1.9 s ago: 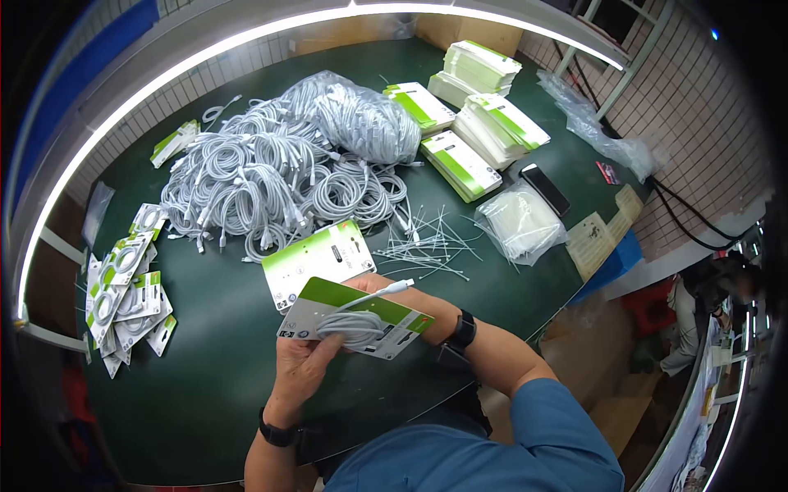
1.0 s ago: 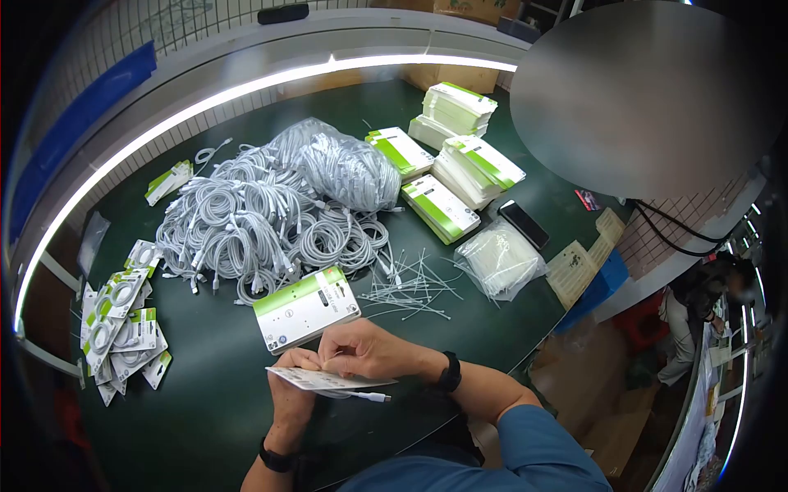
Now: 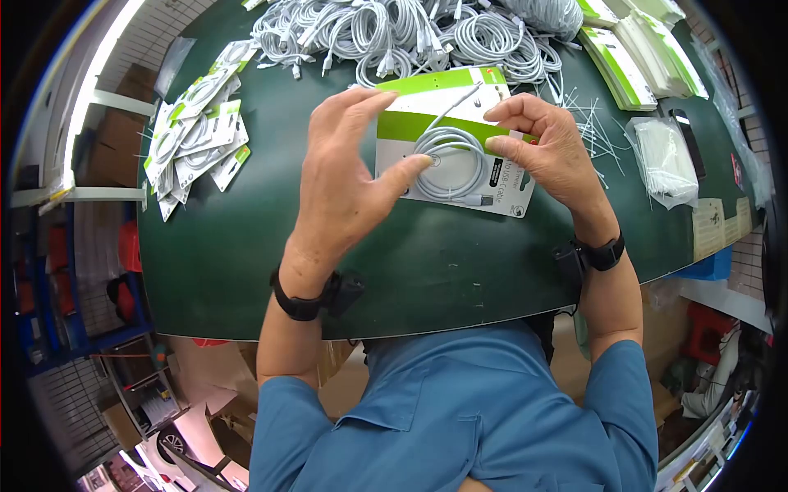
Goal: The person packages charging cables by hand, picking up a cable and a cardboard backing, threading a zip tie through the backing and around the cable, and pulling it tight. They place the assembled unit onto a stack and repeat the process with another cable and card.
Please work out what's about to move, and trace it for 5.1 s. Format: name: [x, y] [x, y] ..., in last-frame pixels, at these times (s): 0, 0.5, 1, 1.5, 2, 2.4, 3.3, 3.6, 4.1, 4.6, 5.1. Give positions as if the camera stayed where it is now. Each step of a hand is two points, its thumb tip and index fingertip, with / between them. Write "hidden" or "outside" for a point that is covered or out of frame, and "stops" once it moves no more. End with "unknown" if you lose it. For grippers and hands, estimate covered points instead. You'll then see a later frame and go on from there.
green and white backing card with coiled cable: [453, 162] [464, 186] [452, 178] [456, 180] [452, 178] [453, 178] [470, 183] [495, 193] [507, 200] stops
white zip tie: hidden hidden hidden hidden hidden hidden hidden [565, 130] [530, 154] [519, 158] [514, 150]
left hand: [421, 158]/[391, 94] [442, 186]/[453, 145] [435, 174]/[449, 147] [443, 187]/[446, 171] [431, 180]/[434, 171] [428, 180]/[432, 173] [434, 186]/[439, 180] [463, 192]/[470, 186] [474, 201]/[481, 195] [474, 201]/[478, 196] [475, 200]/[484, 191]
right hand: [489, 144]/[486, 122] [479, 162]/[477, 127] [477, 171]/[477, 157] [481, 174]/[485, 162] [480, 178]/[482, 165] [477, 179]/[480, 164] [541, 142]/[548, 139] [567, 131]/[568, 124] [533, 120]/[532, 129] [516, 124]/[513, 142] [515, 130]/[512, 135]

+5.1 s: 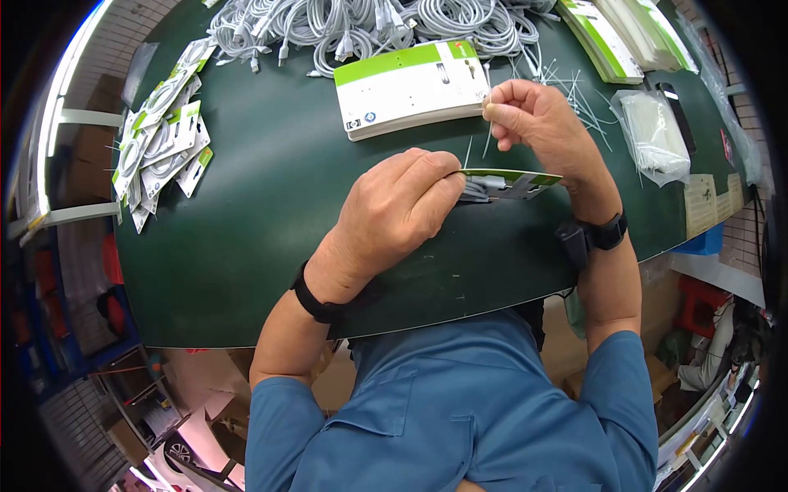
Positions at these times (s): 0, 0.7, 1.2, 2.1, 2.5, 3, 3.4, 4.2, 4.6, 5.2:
green and white backing card with coiled cable: [485, 186] [486, 191] [486, 194] [485, 193] [486, 193] [488, 192] [489, 197] [460, 195] [457, 197] [461, 206]
white zip tie: [489, 128] [472, 138] [465, 142] [469, 144] [468, 145] [472, 171] [476, 212] [458, 142] [448, 149] [443, 153]
left hand: [446, 187]/[454, 177] [446, 194]/[451, 191] [448, 192]/[450, 192] [445, 194]/[450, 191] [445, 194]/[450, 191] [444, 192]/[451, 190] [446, 198]/[447, 199] [425, 186]/[430, 167] [425, 177]/[428, 163] [434, 188]/[440, 173]
right hand: [489, 106]/[485, 112] [470, 118]/[467, 120] [464, 136]/[460, 139] [465, 131]/[464, 132] [466, 129]/[464, 132] [470, 151]/[465, 150] [470, 170]/[463, 172] [514, 103]/[505, 84] [447, 158]/[457, 151] [439, 141]/[443, 134]

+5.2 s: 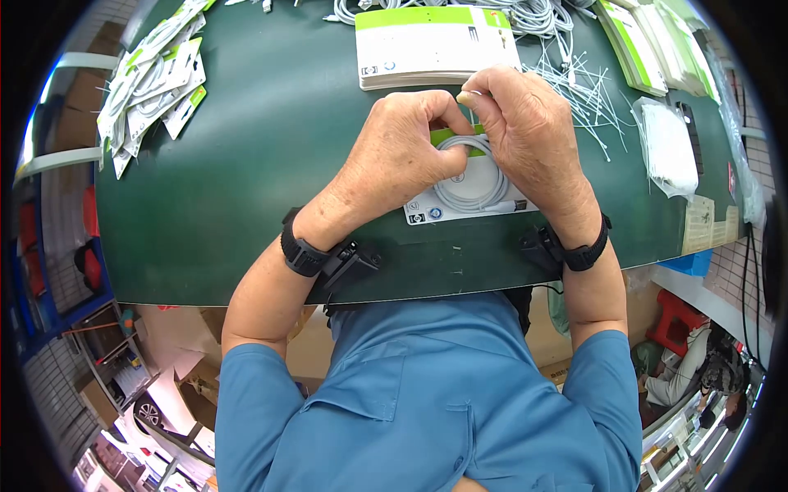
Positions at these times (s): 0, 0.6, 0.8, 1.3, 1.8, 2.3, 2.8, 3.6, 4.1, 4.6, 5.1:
green and white backing card with coiled cable: [478, 173] [478, 178] [478, 177] [472, 166] [467, 153] [472, 148] [467, 150] [468, 152] [466, 154] [497, 157] [502, 169]
white zip tie: [470, 113] [460, 93] [461, 92] [483, 130] [481, 153] [486, 131] [478, 130] [470, 121] [461, 118] [476, 146] hidden
left hand: [452, 150]/[460, 136] [449, 151]/[459, 140] [451, 150]/[457, 139] [447, 140]/[450, 127] [448, 131]/[469, 107] [438, 131]/[468, 103] [430, 131]/[463, 102] [430, 134]/[462, 107] [432, 134]/[464, 110] [440, 138]/[488, 111] [453, 155]/[495, 145]
right hand: [467, 100]/[475, 93] [469, 106]/[470, 103] [471, 107]/[471, 106] [480, 117]/[464, 96] [492, 160]/[468, 141] [495, 154]/[497, 148] [481, 148]/[501, 149] [476, 144]/[486, 145] [478, 136]/[465, 127] [527, 133]/[501, 112] [470, 138]/[463, 146]

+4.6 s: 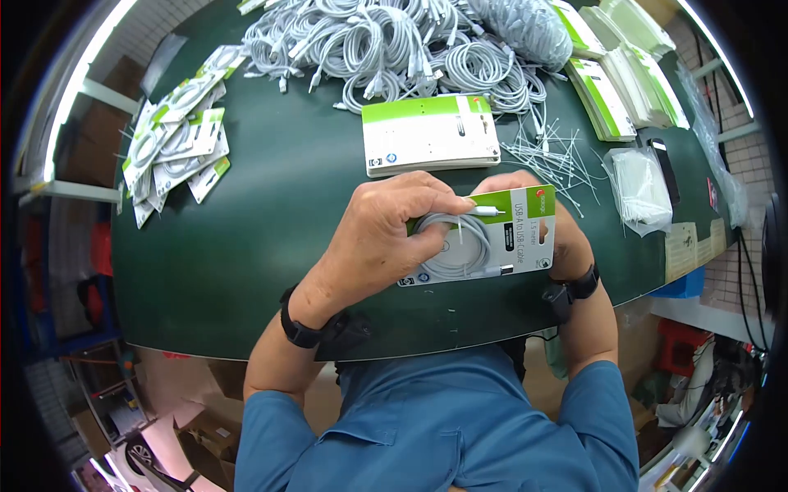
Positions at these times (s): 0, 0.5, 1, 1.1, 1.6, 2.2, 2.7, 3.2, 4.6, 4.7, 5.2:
green and white backing card with coiled cable: [477, 236] [481, 246] [489, 253] [490, 252] [481, 251] [496, 242] [484, 253] [481, 253] [479, 241] [479, 240] [487, 234]
white zip tie: [461, 229] hidden hidden hidden hidden hidden hidden hidden [474, 205] [473, 207] hidden
left hand: [432, 226]/[468, 203] [442, 238]/[473, 231] [457, 249]/[480, 245] [461, 249]/[482, 245] [460, 247]/[476, 243] [465, 245]/[484, 245] [452, 252]/[472, 248] [450, 251]/[467, 248] [455, 248]/[466, 230] [456, 247]/[467, 231] [455, 226]/[471, 201]
right hand: [500, 214]/[481, 196] [456, 223]/[451, 229] [460, 228]/[464, 236] [459, 225]/[465, 233] [452, 217]/[456, 223] [466, 210]/[469, 215] [460, 222]/[464, 224] [458, 218]/[461, 216] [474, 177]/[476, 187] [474, 177]/[477, 188] [514, 147]/[508, 153]

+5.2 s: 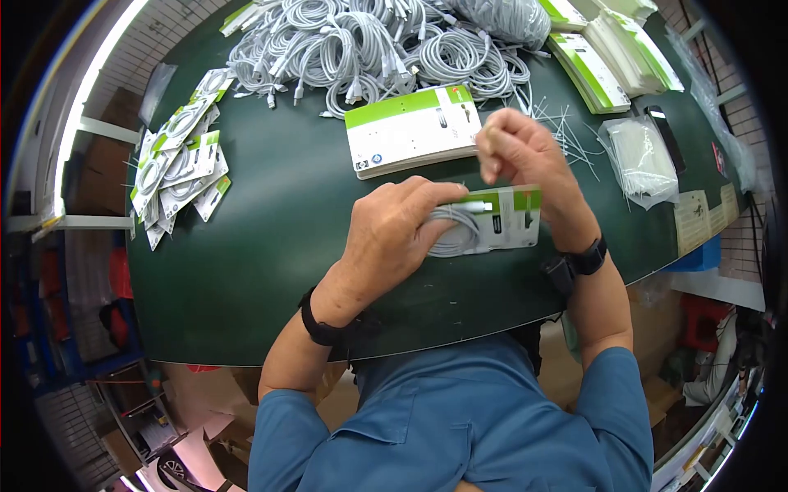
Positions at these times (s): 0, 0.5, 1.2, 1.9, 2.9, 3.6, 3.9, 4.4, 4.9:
green and white backing card with coiled cable: [473, 223] [438, 162] [441, 157] [441, 159] [436, 160] [431, 177] [427, 164] [419, 154] [367, 124]
left hand: [441, 219]/[452, 191] [403, 171]/[399, 144] [416, 183]/[417, 150] [416, 174]/[403, 139] [424, 188]/[413, 170] [417, 168]/[373, 86] [413, 142]/[381, 105] [396, 145]/[399, 125] [329, 130]/[343, 106]
right hand: [491, 131]/[486, 138] [459, 163]/[454, 141] [450, 177]/[444, 151] [452, 169]/[448, 145] [460, 151]/[467, 113] [444, 186]/[445, 119] [460, 164]/[460, 112] [486, 145]/[482, 112] [510, 144]/[519, 140]

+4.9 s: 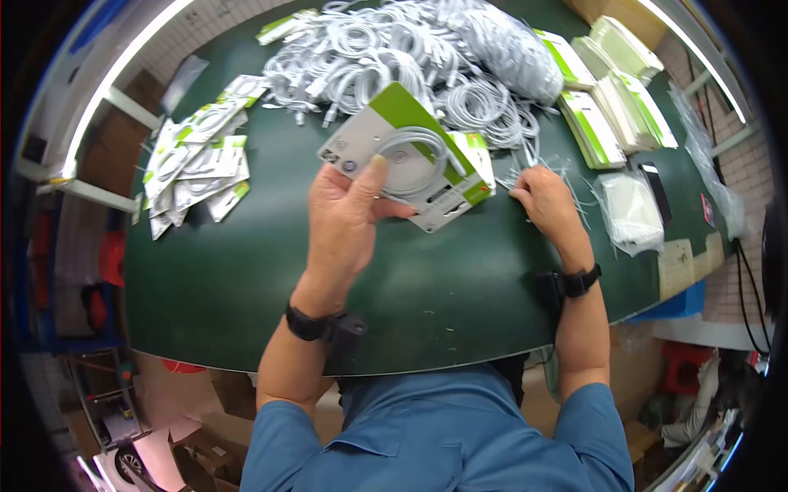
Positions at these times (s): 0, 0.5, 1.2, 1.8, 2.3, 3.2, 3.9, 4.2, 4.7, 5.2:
green and white backing card with coiled cable: [406, 157] [379, 140] [411, 186] [409, 185] [412, 192] [431, 229] [449, 250] [437, 244] [440, 243] [428, 216]
white zip tie: hidden hidden [506, 219] [516, 220] [499, 255] [505, 243] [457, 238] [438, 236] [452, 224] [440, 236]
left hand: [375, 157]/[386, 137] [341, 155]/[375, 146] [430, 217]/[411, 194] [423, 213]/[408, 206] [434, 229]/[415, 219] [449, 265]/[450, 252] [438, 216]/[437, 207] [416, 197]/[420, 188] [435, 219]/[434, 194] [418, 202]/[415, 177]
right hand: [515, 191]/[522, 188] [528, 173]/[531, 169] [510, 181]/[501, 179] [492, 213]/[495, 201] [469, 236]/[473, 226] [478, 258]/[472, 245] [508, 185]/[499, 171] [455, 240]/[449, 234] [451, 228]/[459, 223] [440, 254]/[454, 252]

